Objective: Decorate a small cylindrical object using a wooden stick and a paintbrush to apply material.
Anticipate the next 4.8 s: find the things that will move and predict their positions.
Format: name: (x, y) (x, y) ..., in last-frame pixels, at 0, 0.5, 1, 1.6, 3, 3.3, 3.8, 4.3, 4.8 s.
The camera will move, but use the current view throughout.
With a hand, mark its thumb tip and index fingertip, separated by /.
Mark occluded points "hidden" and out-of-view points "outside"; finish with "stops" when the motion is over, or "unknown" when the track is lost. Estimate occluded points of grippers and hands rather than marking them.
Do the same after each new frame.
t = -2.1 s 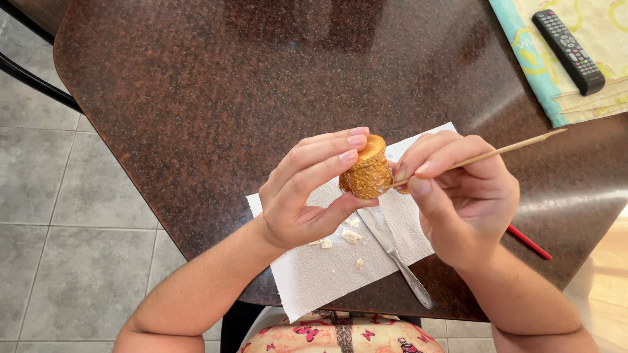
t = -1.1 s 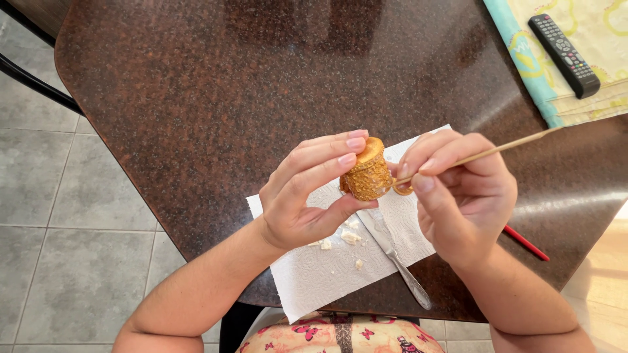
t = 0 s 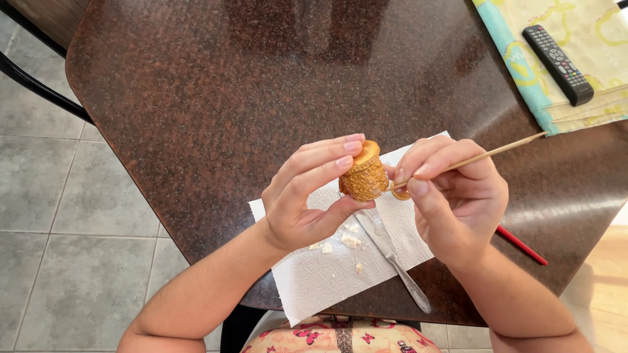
thin wooden stick: (464, 162) (467, 163) (466, 157) (465, 154) (388, 231) (391, 228) (389, 225) (386, 227) (393, 231)
left hand: (369, 204)/(348, 165) (370, 202)/(348, 165) (366, 203)/(342, 159) (364, 201)/(350, 161) (375, 193)/(359, 158) (377, 194)/(360, 159) (378, 195)/(363, 161) (378, 195)/(363, 161) (375, 193)/(359, 156)
right hand: (416, 179)/(425, 177) (416, 180)/(424, 176) (428, 172)/(433, 169) (426, 171)/(434, 166) (383, 233)/(378, 232) (384, 230)/(382, 229) (383, 227)/(382, 224) (379, 227)/(376, 229) (390, 233)/(388, 232)

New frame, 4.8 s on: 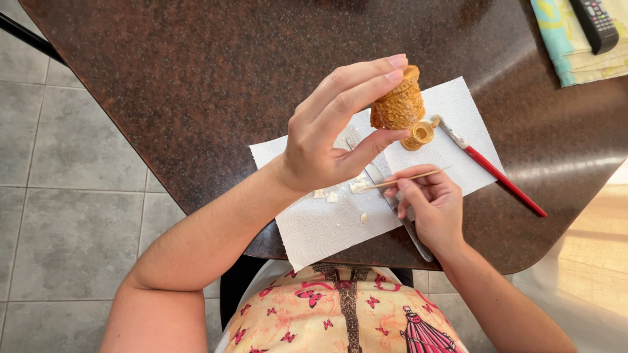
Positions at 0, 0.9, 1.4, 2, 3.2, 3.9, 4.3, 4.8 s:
gold textured cylinder: (398, 100) (387, 71) (403, 79) (410, 92) (407, 103) stops
thin wooden stick: (403, 179) (501, 58) (524, 69) (524, 75) (520, 79) (520, 77) (401, 160) (391, 184)
left hand: (406, 127)/(396, 78) (378, 112)/(365, 49) (401, 130)/(383, 55) (406, 119)/(404, 76) (401, 125)/(399, 88) (399, 127)/(396, 82) (405, 121)/(403, 81) (401, 119)/(403, 81)
right hand: (400, 181)/(398, 180) (491, 69)/(485, 61) (493, 93)/(497, 78) (472, 94)/(476, 92) (455, 103)/(462, 102) (466, 101)/(474, 100) (388, 165)/(381, 164) (384, 187)/(378, 182)

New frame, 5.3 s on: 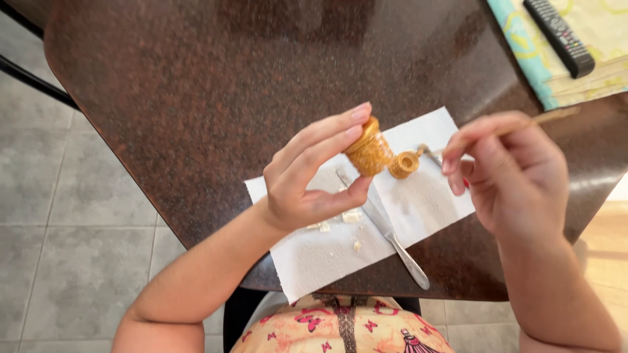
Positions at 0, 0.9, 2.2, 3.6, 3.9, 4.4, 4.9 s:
thin wooden stick: (510, 128) (464, 115) stops
right hand: (482, 143)/(467, 141) (417, 142)/(433, 134) (417, 142)/(430, 133) (414, 143)/(428, 138) (422, 141)/(435, 132) (423, 142)/(434, 133) (418, 145)/(431, 134)

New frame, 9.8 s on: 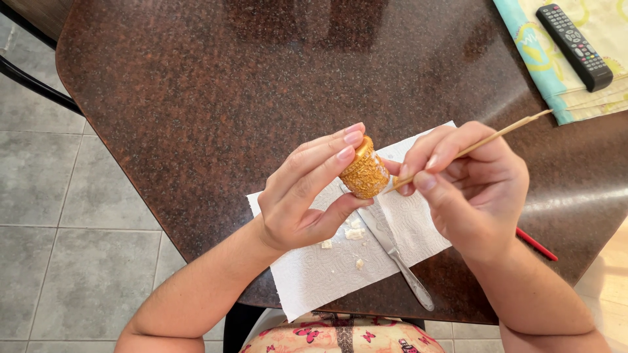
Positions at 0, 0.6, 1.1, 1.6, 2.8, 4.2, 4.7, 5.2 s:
gold textured cylinder: (364, 170) (365, 167) (375, 166) (375, 169) (376, 171) stops
thin wooden stick: (465, 152) (474, 156) (476, 138) (464, 131) (469, 136) stops
left hand: (362, 199)/(350, 155) (372, 193)/(351, 150) (365, 185)/(366, 159) (364, 187)/(367, 163) (365, 189)/(367, 161) (366, 194)/(370, 165) stops
right hand: (423, 175)/(435, 170) (432, 178)/(445, 170) (434, 155)/(452, 150) (420, 152)/(436, 147) (419, 159)/(435, 152) stops

